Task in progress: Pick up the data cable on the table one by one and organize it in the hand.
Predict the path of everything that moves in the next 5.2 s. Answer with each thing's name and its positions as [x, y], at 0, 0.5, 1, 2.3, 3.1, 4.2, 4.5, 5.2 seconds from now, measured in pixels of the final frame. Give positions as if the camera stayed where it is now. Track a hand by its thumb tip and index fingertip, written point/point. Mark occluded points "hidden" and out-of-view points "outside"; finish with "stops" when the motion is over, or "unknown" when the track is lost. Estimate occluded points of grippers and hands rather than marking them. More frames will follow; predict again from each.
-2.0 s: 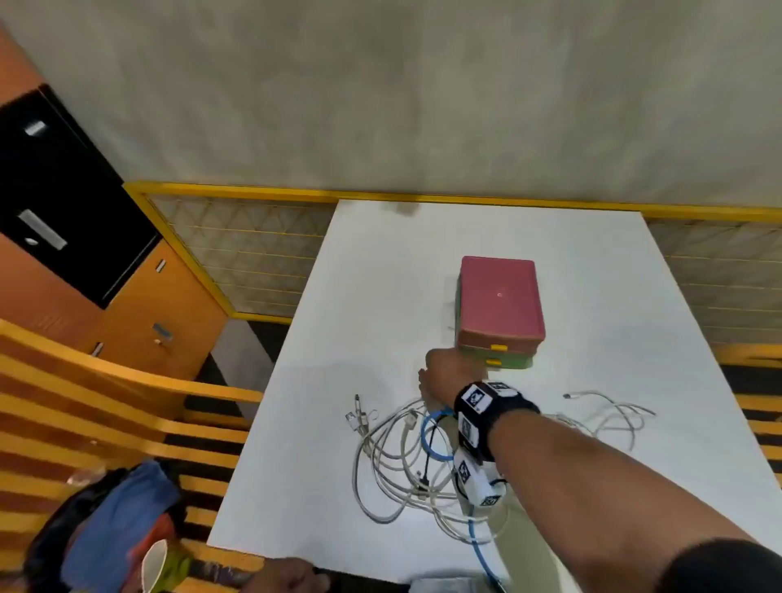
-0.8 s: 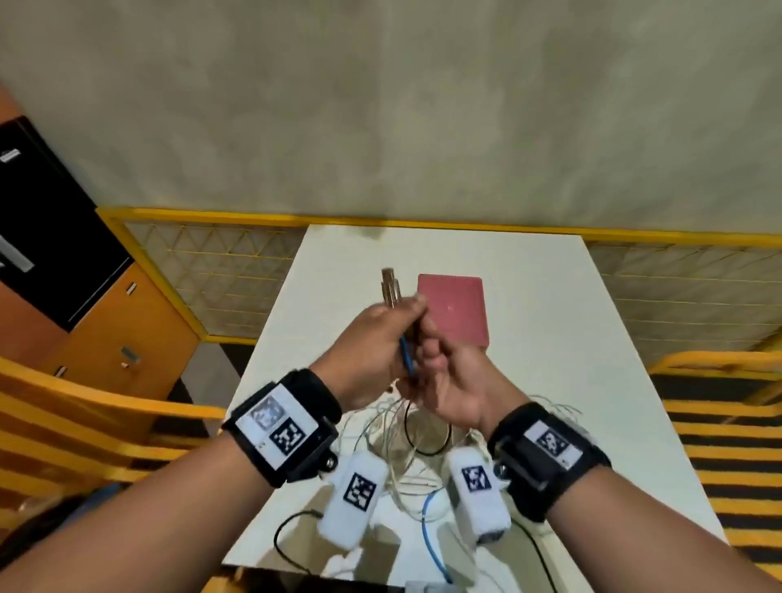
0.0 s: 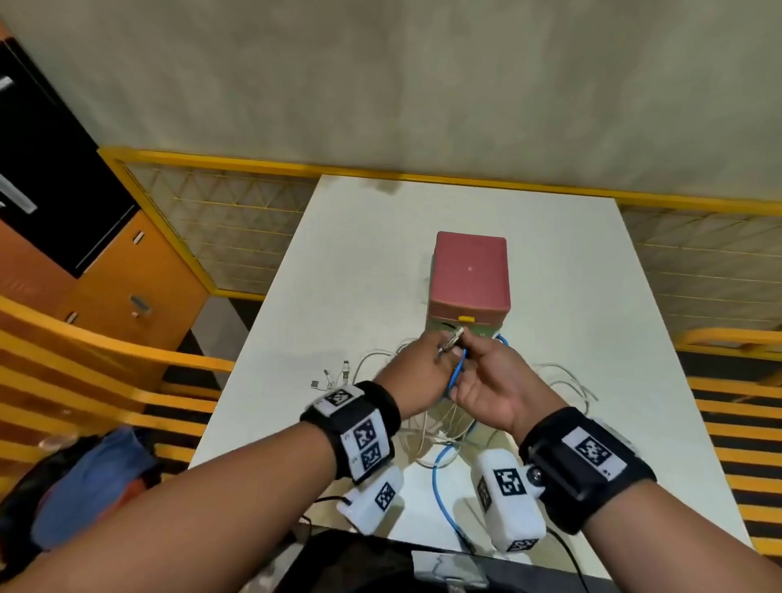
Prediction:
blue data cable: [442, 459] [458, 443] [416, 456] [407, 485] [386, 500] [432, 516] [329, 475] [377, 404]
white data cable: [422, 434] [422, 434] [422, 434] [422, 434] [423, 432] [425, 442] [424, 444] [451, 415]
left hand: [458, 347]/[461, 354] [404, 552]/[404, 558] [449, 392]/[448, 392] [375, 390]/[356, 409] [398, 528]/[376, 502] [427, 543]/[409, 523] [379, 398]/[374, 414] [431, 312]/[434, 320]
right hand: [459, 334]/[437, 339] [480, 327]/[478, 326] [434, 362]/[427, 360] [413, 447]/[408, 451] [446, 415]/[442, 427] [448, 419]/[437, 437] [455, 447]/[449, 469] [465, 369]/[445, 395]

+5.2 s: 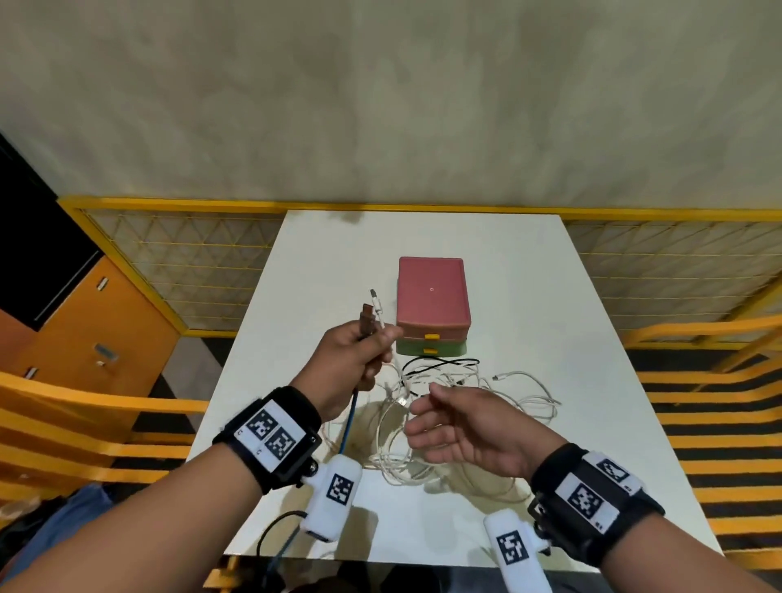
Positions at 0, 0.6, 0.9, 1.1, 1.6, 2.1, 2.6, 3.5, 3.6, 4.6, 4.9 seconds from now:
blue data cable: [348, 425] [376, 482] [323, 522] [314, 517] [326, 549] [334, 528] [297, 483] [335, 542] [351, 521] [345, 536] [356, 513]
black data cable: [440, 366] [440, 366] [440, 366] [440, 366] [440, 366] [440, 366] [440, 366] [440, 366] [440, 366] [440, 366] [405, 372]
white data cable: [401, 422] [444, 372] [424, 395] [431, 402] [437, 408] [446, 406] [406, 436] [464, 498] [445, 493] [423, 527] [410, 482]
left hand: [392, 333]/[396, 341] [410, 360]/[385, 403] [382, 429]/[347, 451] [374, 411]/[349, 447] [430, 377]/[424, 371] [402, 480]/[398, 479] [374, 372]/[357, 388] [407, 483]/[384, 487] [413, 415]/[390, 426] [426, 473]/[410, 487] [403, 419]/[409, 452]
right hand: [429, 384]/[413, 410] [468, 330]/[462, 336] [470, 323]/[459, 325] [473, 336]/[461, 332] [440, 364]/[422, 360] [487, 326]/[475, 327] [460, 359]/[452, 359] [449, 365]/[443, 371] [430, 376]/[426, 381] [445, 358]/[438, 365] [430, 375]/[430, 374]

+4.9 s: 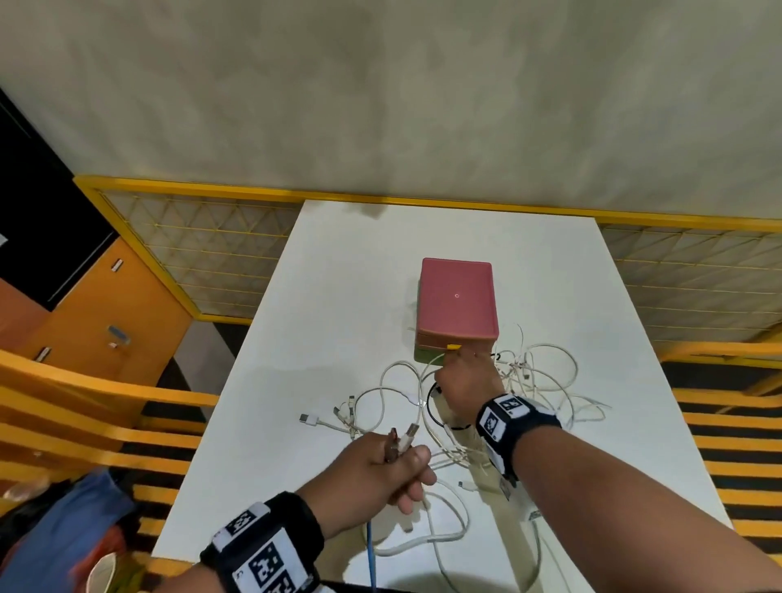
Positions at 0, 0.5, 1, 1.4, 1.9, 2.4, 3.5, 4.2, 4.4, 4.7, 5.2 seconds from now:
blue data cable: [370, 550] [377, 500] [425, 472] [417, 483] [276, 588] [382, 536] [338, 518] [374, 448] [416, 451] [430, 479] [421, 471]
black data cable: [436, 403] [451, 410] [525, 464] [476, 475] [444, 529] outside [364, 518] [460, 591] [479, 590] outside outside
white data cable: [434, 526] [423, 507] [460, 545] [459, 545] [454, 562] [454, 577] [404, 486] [459, 520] hidden hidden hidden
white data cable: hidden hidden hidden hidden [484, 436] hidden [448, 393] [475, 406] [469, 406] [470, 438] [436, 426]
left hand: [426, 447]/[430, 483] [411, 380]/[426, 384] [482, 341]/[491, 365] [438, 321]/[457, 351] [381, 487]/[347, 508] [480, 440]/[469, 427] [369, 382]/[388, 409] [435, 302]/[455, 318] [471, 330]/[501, 360] [489, 371]/[518, 410] [427, 315]/[461, 316]
right hand: [452, 388]/[452, 386] [451, 364]/[451, 366] [483, 339]/[472, 351] [463, 347]/[449, 380] [544, 339]/[540, 346] [456, 373]/[442, 381] [421, 407]/[415, 399] [489, 354]/[462, 356] [489, 357]/[467, 356] [500, 362]/[481, 355] [443, 422]/[444, 429]

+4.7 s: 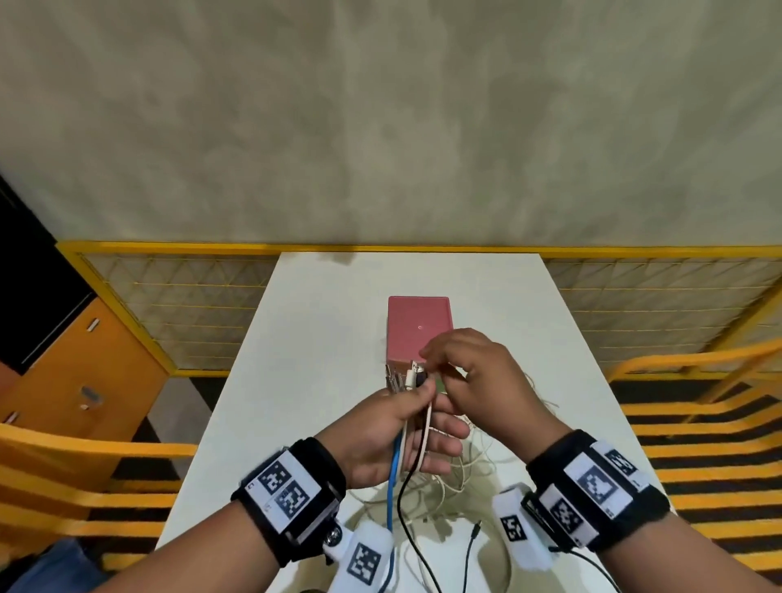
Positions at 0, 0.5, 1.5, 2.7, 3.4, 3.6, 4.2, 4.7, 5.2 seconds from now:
blue data cable: [392, 477] [384, 471] [261, 589] [319, 551] outside [313, 563] [325, 592] outside [349, 519]
black data cable: [402, 507] [410, 508] outside outside [413, 588] outside [387, 591] [394, 588] [389, 578]
white data cable: hidden hidden [401, 538] [378, 535] [455, 580] [440, 566] [462, 578] [461, 570] [394, 534]
white data cable: [425, 440] [398, 434] [414, 443] [427, 474] [462, 454] [456, 485] [413, 579] [407, 572] [375, 499]
white data cable: hidden hidden hidden hidden hidden hidden [441, 448] [445, 437] [407, 399]
left hand: [435, 380]/[461, 411] [382, 338]/[410, 338] [347, 504]/[332, 536] [386, 446]/[370, 455] outside/[348, 589] [390, 461]/[361, 463] [419, 555]/[417, 539] [417, 540]/[405, 560] [356, 400]/[380, 432]
right hand: [446, 374]/[428, 368] [405, 433]/[407, 439] [453, 374]/[443, 373] [436, 384]/[417, 386] [486, 362]/[475, 363] [465, 380]/[452, 383] [477, 371]/[470, 372] [461, 370]/[457, 376] [434, 372]/[437, 387]

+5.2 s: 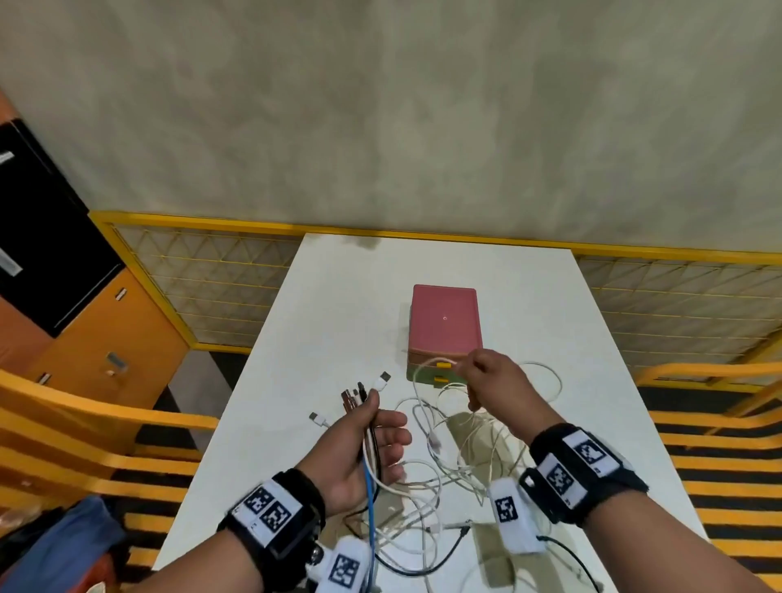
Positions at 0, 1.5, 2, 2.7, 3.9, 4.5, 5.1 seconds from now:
blue data cable: [370, 507] [414, 457] [384, 563] [391, 519] [320, 577] [356, 523] [366, 481]
black data cable: [409, 570] [435, 518] [447, 560] [419, 529] [466, 547] [444, 539] [447, 488]
white data cable: [415, 526] [446, 562] [438, 573] [438, 565] [446, 568] [437, 553] [483, 475]
white data cable: [397, 489] [423, 483] hidden hidden outside [400, 542] [422, 475]
white data cable: [434, 391] [441, 422] [468, 423] [442, 493] [475, 448] [462, 532] [447, 452]
white data cable: hidden [569, 423] [569, 423] [569, 423] [569, 423] [569, 423] [517, 378]
left hand: [381, 389]/[405, 423] [399, 346]/[423, 354] [439, 461]/[435, 490] [464, 424]/[453, 420] [405, 555]/[395, 533] [407, 407]/[411, 432] [430, 417]/[420, 450]
right hand: [461, 365]/[464, 381] [454, 430]/[446, 455] [482, 375]/[473, 380] [460, 387]/[431, 388] [498, 377]/[494, 374] [474, 582]/[472, 576] [498, 380]/[498, 378]

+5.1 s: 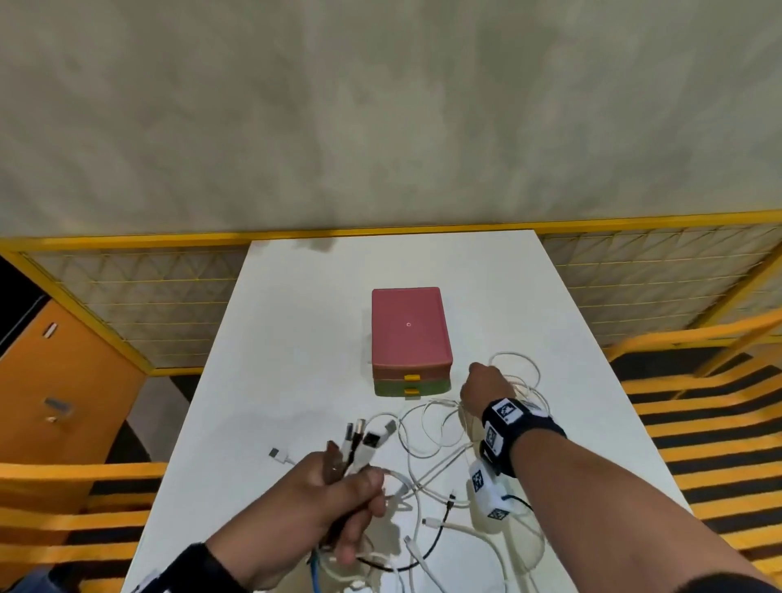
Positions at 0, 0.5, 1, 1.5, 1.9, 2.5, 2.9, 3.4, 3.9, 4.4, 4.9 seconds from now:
blue data cable: [314, 572] [318, 528] [373, 523] [375, 502] [370, 564] [318, 583] [338, 585] outside outside outside outside
black data cable: [415, 562] [382, 563] outside outside outside outside outside outside outside outside outside
white data cable: [458, 538] [381, 535] [419, 544] [414, 556] [412, 586] outside outside outside outside outside outside
white data cable: [385, 550] [356, 506] [410, 507] [413, 508] [403, 538] [352, 575] outside outside outside outside outside
white data cable: [413, 514] [399, 496] [410, 515] [420, 536] [430, 553] [382, 555] [395, 559] [387, 584] outside [404, 583] outside
white data cable: [489, 397] [455, 424] [440, 437] [414, 441] [433, 475] [419, 530] [418, 493] [444, 560] [452, 549] [452, 585] [452, 547]
left hand: [388, 473]/[381, 513] [335, 387]/[367, 396] [411, 363]/[443, 376] [383, 347]/[406, 354] [385, 398]/[406, 421] [356, 406]/[367, 417] [414, 468]/[406, 456] [372, 468]/[363, 466] [430, 538]/[418, 528] [391, 461]/[374, 470] [424, 547]/[413, 536]
right hand: [473, 385]/[472, 382] [467, 387]/[459, 380] [429, 335]/[418, 324] [438, 382]/[422, 432] [432, 375]/[428, 393] [426, 373]/[411, 388] [431, 376]/[416, 387] [460, 381]/[444, 386] [458, 374]/[448, 386] [450, 390]/[435, 396] [459, 367]/[451, 371]

